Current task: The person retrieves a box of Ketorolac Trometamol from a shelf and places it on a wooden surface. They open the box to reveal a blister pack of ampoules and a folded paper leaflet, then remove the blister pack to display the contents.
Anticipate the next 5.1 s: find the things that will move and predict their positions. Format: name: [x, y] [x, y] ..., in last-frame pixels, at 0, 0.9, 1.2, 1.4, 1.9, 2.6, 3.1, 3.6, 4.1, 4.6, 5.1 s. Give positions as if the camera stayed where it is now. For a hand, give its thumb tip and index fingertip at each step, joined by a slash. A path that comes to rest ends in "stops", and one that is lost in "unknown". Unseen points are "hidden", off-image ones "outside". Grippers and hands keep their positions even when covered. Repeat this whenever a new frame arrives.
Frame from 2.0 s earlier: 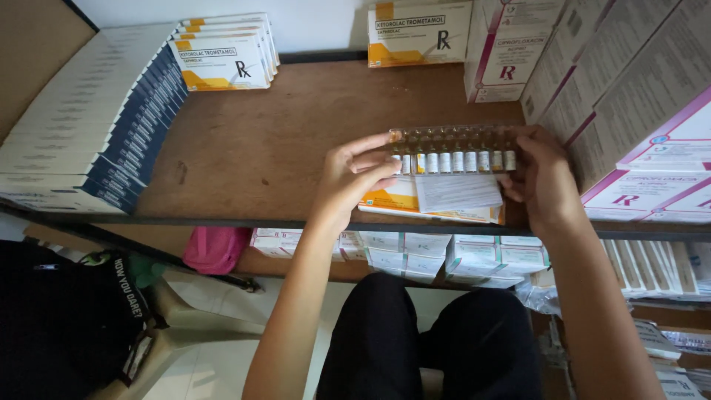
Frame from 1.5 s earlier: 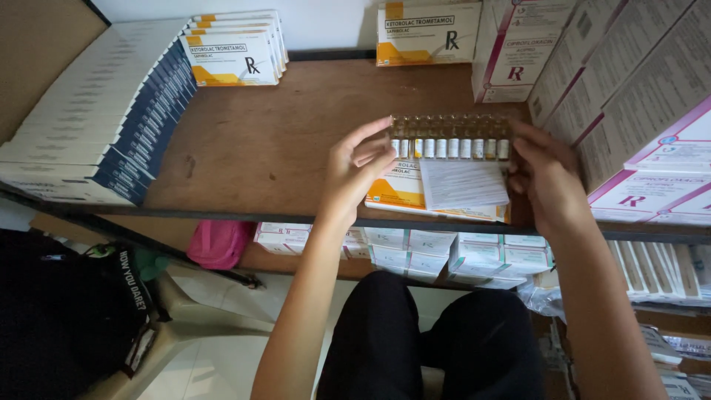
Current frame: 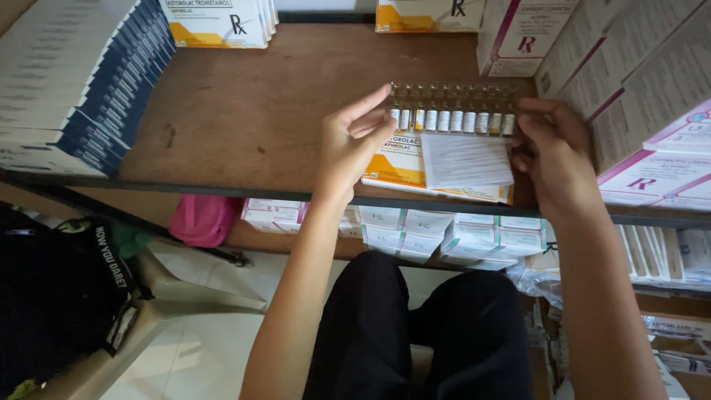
clear blister pack of amber ampoules: [453, 110] [453, 108] [454, 99] stops
left hand: [394, 124]/[386, 86] [398, 123]/[386, 85] [396, 109]/[388, 77] [398, 106]/[389, 77] [407, 110]/[389, 78] [408, 113]/[390, 77] [408, 111]/[390, 76] [408, 109]/[391, 74] [403, 107]/[390, 73] [406, 110]/[391, 72] [405, 112]/[391, 72]

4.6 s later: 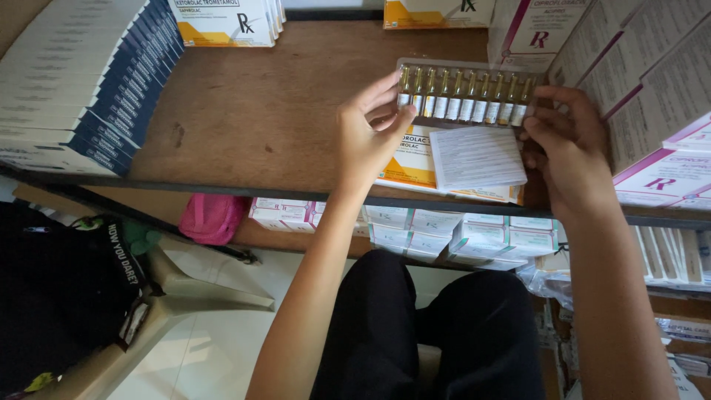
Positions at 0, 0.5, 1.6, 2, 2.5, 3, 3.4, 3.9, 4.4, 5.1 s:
left hand: [415, 108]/[400, 69] [415, 111]/[400, 69] [400, 104]/[400, 70] [402, 103]/[401, 70] [405, 104]/[403, 70] [410, 105]/[404, 70] [411, 105]/[403, 70] [408, 105]/[403, 69] [410, 108]/[401, 71] [427, 109]/[405, 67]

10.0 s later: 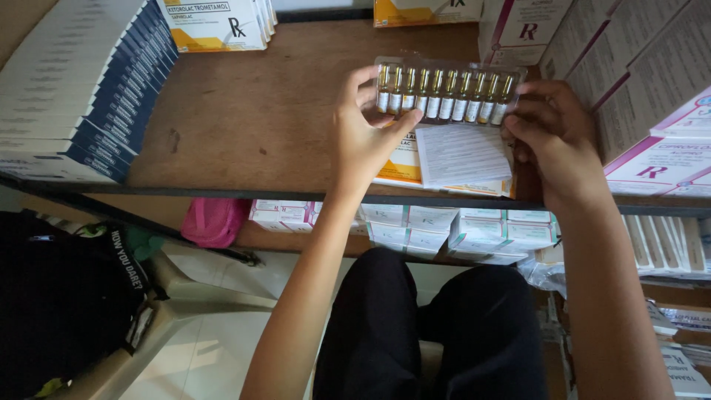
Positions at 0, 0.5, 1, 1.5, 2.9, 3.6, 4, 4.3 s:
left hand: [418, 111]/[383, 70] [417, 111]/[383, 69] [420, 109]/[384, 67] [433, 111]/[382, 71] [428, 109]/[380, 75] [427, 111]/[382, 76] [439, 116]/[378, 75] [443, 117]/[374, 77]

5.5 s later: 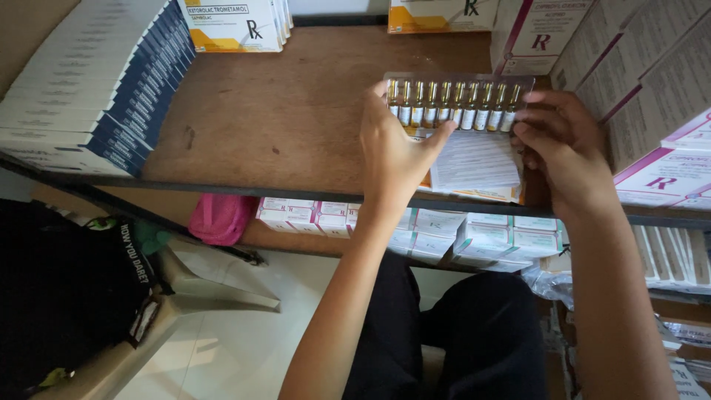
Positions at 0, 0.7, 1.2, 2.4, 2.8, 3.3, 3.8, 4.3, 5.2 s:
clear blister pack of amber ampoules: [457, 104] [455, 105] [454, 104] [455, 104] [454, 103] [455, 103] [459, 101] [469, 103] [471, 107]
left hand: [451, 122]/[390, 84] [452, 124]/[392, 84] [467, 121]/[387, 81] [465, 121]/[385, 83] [466, 123]/[386, 82] [464, 123]/[386, 81] [469, 129]/[389, 71] [408, 95]/[400, 78] [400, 111]/[404, 88]
right hand: [523, 129]/[528, 102] [521, 129]/[526, 102] [520, 131]/[527, 102] [524, 129]/[530, 104] [524, 129]/[530, 102] [523, 129]/[530, 101] [525, 127]/[534, 100] [496, 133]/[541, 99] [501, 132]/[553, 104]

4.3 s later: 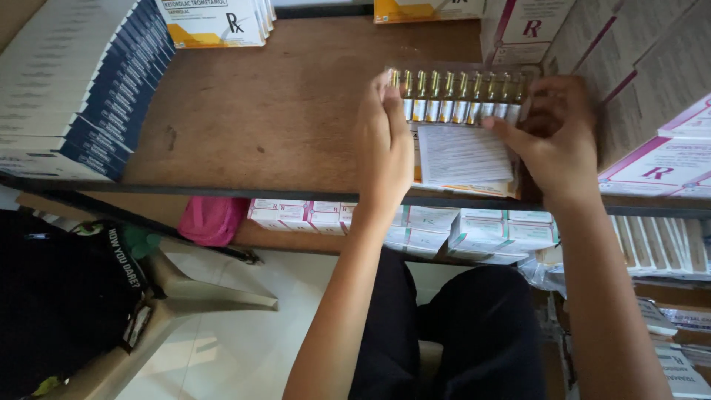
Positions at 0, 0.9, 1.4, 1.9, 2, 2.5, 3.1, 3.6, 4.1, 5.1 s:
left hand: [395, 89]/[387, 72] [388, 105]/[392, 81] [388, 107]/[389, 81] [384, 106]/[387, 81] [384, 106]/[387, 82] [384, 107]/[385, 82] [382, 107]/[384, 83] stops
right hand: [487, 125]/[531, 89] [491, 124]/[543, 94] [490, 124]/[539, 93] [503, 122]/[537, 87] [502, 122]/[535, 89] [497, 125]/[533, 88] [508, 120]/[531, 88] stops

